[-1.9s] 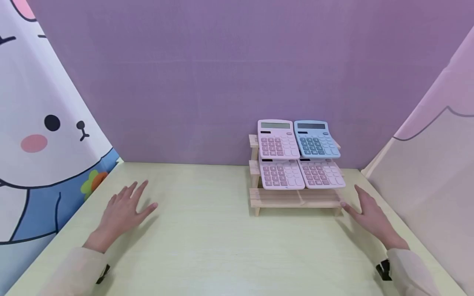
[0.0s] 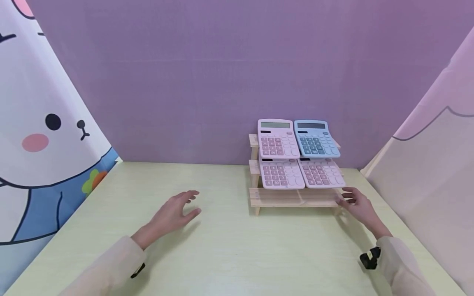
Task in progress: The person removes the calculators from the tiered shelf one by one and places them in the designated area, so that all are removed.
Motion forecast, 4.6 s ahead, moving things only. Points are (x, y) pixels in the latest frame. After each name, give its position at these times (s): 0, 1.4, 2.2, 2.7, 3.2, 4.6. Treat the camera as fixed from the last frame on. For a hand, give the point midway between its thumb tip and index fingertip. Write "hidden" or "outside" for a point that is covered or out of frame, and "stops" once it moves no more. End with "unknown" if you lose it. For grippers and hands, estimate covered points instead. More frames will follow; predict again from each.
left hand: (198, 202) (240, 194) (250, 193) stops

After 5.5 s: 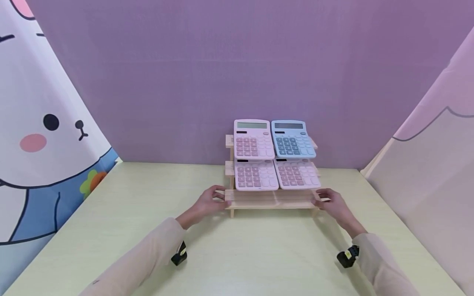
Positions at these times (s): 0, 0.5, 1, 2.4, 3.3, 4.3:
right hand: (313, 197) (313, 197) (314, 197) (314, 197) (317, 193) (328, 164)

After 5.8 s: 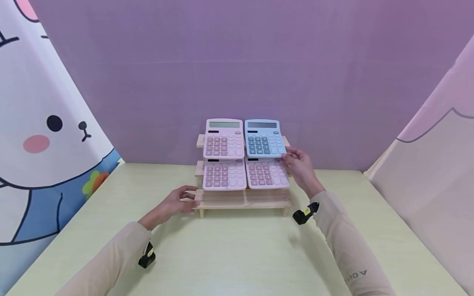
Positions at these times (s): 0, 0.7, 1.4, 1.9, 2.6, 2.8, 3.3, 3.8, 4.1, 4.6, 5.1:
blue calculator: (264, 138) (264, 138) (264, 138) (266, 137) (277, 138) (281, 139) (292, 142) (304, 143) (311, 144) (316, 151) (314, 163)
right hand: (282, 152) (283, 151) (283, 151) (285, 150) (296, 152) (299, 154) (311, 156) (323, 157) (330, 159) (335, 167) (333, 177)

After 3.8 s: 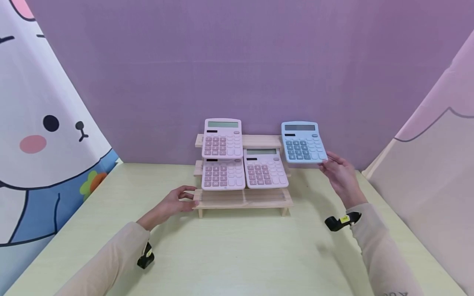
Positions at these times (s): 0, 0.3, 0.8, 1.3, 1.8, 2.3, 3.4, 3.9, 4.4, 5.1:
blue calculator: (303, 142) (309, 144) (315, 151) (312, 162) (308, 174) (306, 178) (306, 182) stops
right hand: (322, 157) (329, 159) (334, 166) (332, 177) (327, 186) (324, 189) (323, 193) stops

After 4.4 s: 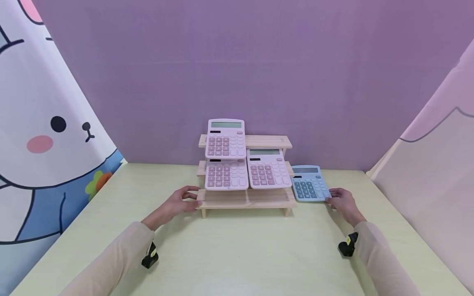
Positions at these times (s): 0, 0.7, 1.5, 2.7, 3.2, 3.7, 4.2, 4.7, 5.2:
right hand: (327, 196) (327, 197) (328, 197) (318, 181) (302, 174) (284, 168) (266, 164) (254, 158) (243, 154)

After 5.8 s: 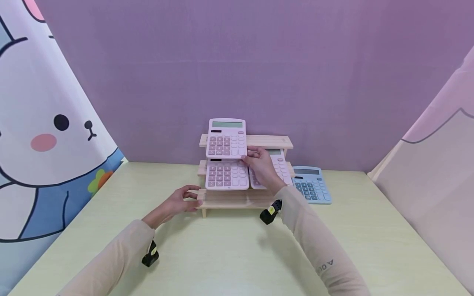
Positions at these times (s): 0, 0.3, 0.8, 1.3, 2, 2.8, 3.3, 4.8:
pink calculator: (227, 138) (227, 139) (226, 139) (229, 138) (239, 140) (262, 143) (274, 144) (313, 151)
right hand: (243, 152) (243, 152) (243, 151) (245, 152) (255, 153) (279, 158) (291, 159) (332, 167)

